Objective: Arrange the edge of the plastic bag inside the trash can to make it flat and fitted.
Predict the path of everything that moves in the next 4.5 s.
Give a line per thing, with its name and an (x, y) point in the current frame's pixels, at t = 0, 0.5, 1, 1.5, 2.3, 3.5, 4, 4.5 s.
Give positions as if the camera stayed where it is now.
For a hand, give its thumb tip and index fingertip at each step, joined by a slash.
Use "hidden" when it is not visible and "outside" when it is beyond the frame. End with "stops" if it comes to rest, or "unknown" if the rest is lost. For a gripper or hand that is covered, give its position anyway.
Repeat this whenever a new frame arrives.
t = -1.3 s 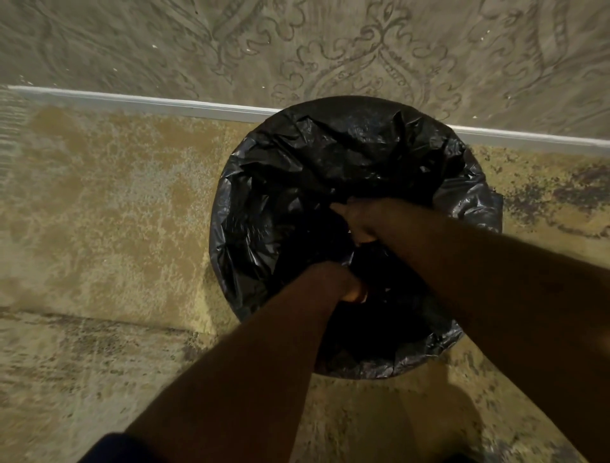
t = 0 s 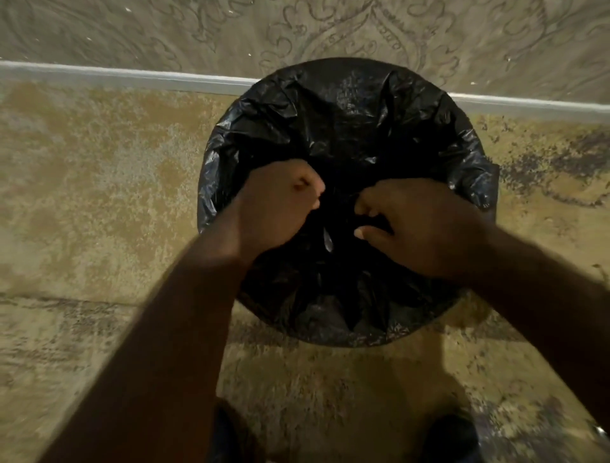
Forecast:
round trash can lined with a black plastic bag: (346, 201) (346, 201) (344, 202) (343, 202) (336, 214) outside outside outside
left hand: (310, 182)/(322, 185) (338, 290)/(331, 283) (203, 254)/(238, 244) (203, 217)/(235, 229) (178, 328)/(178, 328) outside outside outside
right hand: (354, 230)/(357, 213) (359, 308)/(389, 310) (466, 249)/(420, 262) (438, 265)/(416, 280) (490, 336)/(473, 316) outside outside outside

